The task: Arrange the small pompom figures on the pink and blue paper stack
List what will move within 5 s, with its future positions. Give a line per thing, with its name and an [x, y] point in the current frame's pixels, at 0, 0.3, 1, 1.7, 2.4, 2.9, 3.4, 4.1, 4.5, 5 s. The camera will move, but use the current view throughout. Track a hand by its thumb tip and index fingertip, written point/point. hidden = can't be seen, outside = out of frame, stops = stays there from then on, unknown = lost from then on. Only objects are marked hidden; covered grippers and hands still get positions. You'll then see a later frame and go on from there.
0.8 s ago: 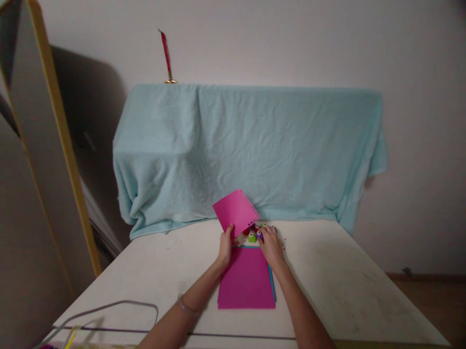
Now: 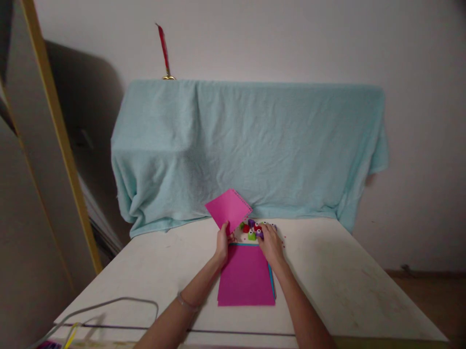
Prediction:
pink paper sheet with punched edges: [229, 209] [229, 209] [230, 210] [230, 209] [231, 209] [231, 210] [231, 209] [232, 210] [235, 209] [238, 208]
red craft punch: [246, 229] [246, 229] [246, 229] [246, 229] [246, 229] [246, 229] [245, 227] [262, 218] [261, 223] [255, 228]
right hand: [262, 236]/[258, 226] [262, 236]/[259, 225] [261, 236]/[259, 226] [259, 231]/[258, 227] [258, 230]/[257, 227] [257, 226]/[255, 221] [247, 226]/[247, 225] [267, 214]/[266, 214] [265, 222]/[263, 220] [256, 229]/[256, 224]

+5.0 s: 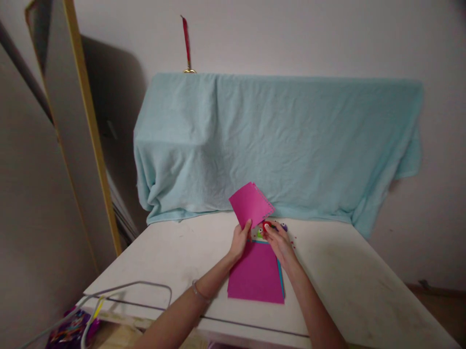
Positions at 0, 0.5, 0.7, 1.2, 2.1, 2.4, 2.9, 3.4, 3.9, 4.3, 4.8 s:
pink paper sheet with punched edges: [250, 205] [247, 202] [252, 203] [253, 204] [262, 208] [262, 208] [263, 210] stops
left hand: [250, 222]/[251, 235] [252, 222]/[252, 235] [254, 223]/[254, 234] [254, 224]/[254, 234] [257, 226]/[259, 231] stops

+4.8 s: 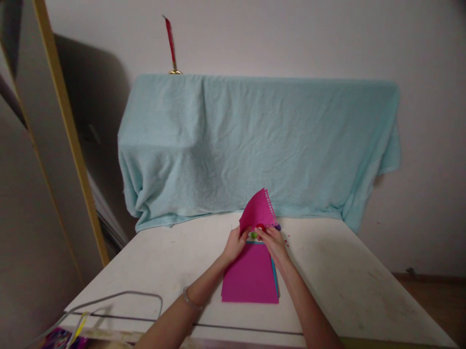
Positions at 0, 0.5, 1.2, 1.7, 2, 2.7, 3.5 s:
left hand: [249, 229]/[252, 231] [250, 229]/[253, 232] [252, 230]/[255, 229] [260, 236]/[257, 223] [262, 237]/[263, 238] unknown
right hand: [258, 230]/[258, 229] [258, 230]/[258, 229] [258, 229]/[259, 232] [264, 227]/[266, 233] [258, 231]/[260, 237] stops

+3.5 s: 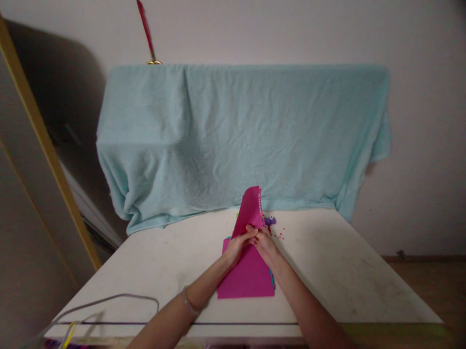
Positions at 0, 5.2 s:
right hand: [248, 229]/[251, 234] [242, 232]/[241, 228]

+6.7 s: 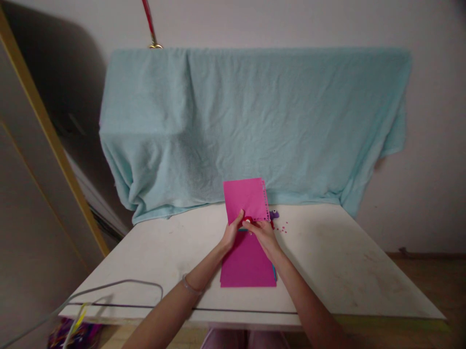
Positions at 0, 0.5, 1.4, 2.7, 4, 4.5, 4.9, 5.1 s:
pink paper sheet with punched edges: hidden hidden [248, 200] [257, 202] hidden hidden hidden [234, 198]
right hand: [246, 223]/[245, 219] [246, 223]/[245, 221] [246, 223]/[247, 216] [253, 223]/[253, 224] [246, 226]/[247, 221] [246, 226]/[246, 224] [247, 225]/[246, 220] [251, 221]/[248, 218]

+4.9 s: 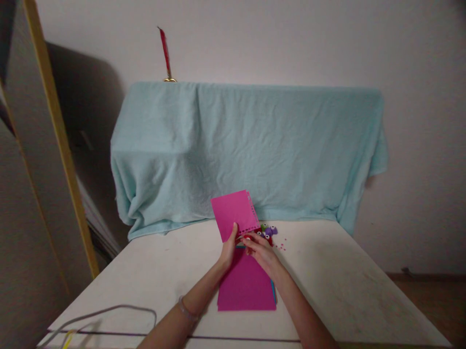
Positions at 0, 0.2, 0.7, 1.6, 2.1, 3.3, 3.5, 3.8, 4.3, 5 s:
pink paper sheet with punched edges: hidden [234, 214] [242, 216] [244, 212] [233, 211] [237, 211] stops
red craft punch: [248, 239] [250, 240] [253, 244] [260, 236] [258, 232] [249, 244] [246, 242] [245, 244] [247, 246] [244, 250]
right hand: [246, 241]/[245, 236] [250, 238]/[247, 234] [251, 235]/[251, 239] [256, 232]/[255, 236] [263, 227]/[256, 228] [242, 245]/[242, 243] [238, 248]/[241, 236] [239, 249]/[241, 232] [241, 249]/[242, 239] [236, 253]/[239, 240]

